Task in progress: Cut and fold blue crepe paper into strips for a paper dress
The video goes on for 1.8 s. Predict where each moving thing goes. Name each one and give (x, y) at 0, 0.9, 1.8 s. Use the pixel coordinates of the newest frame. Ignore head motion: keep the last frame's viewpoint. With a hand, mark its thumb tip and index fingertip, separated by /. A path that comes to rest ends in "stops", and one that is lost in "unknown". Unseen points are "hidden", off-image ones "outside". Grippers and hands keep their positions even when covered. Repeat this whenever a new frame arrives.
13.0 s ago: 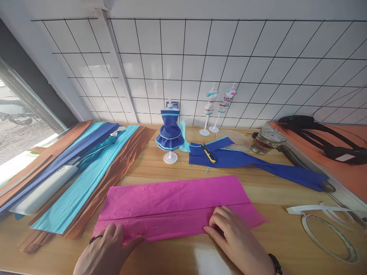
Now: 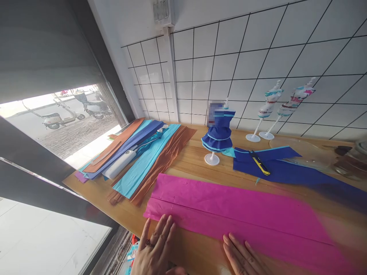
left hand: (182, 269)/(174, 226) (164, 244)/(153, 214) (186, 263)/(178, 217)

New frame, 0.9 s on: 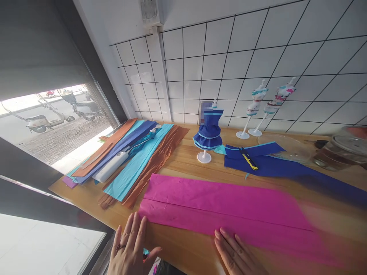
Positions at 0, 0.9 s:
left hand: (158, 244)/(145, 216) (180, 261)/(171, 217)
right hand: outside/(214, 244) (224, 264)/(214, 243)

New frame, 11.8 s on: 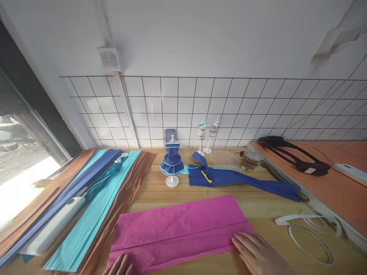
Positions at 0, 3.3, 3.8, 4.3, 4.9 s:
magenta crepe paper sheet: (181, 231) hidden (187, 241) stops
short blue paper strip with turquoise edge: hidden (186, 217) (195, 203) (199, 203) (198, 203)
right hand: (254, 253)/(234, 243) (201, 211)/(205, 213) (208, 197)/(210, 197) (214, 216)/(210, 206) (227, 213)/(222, 205)

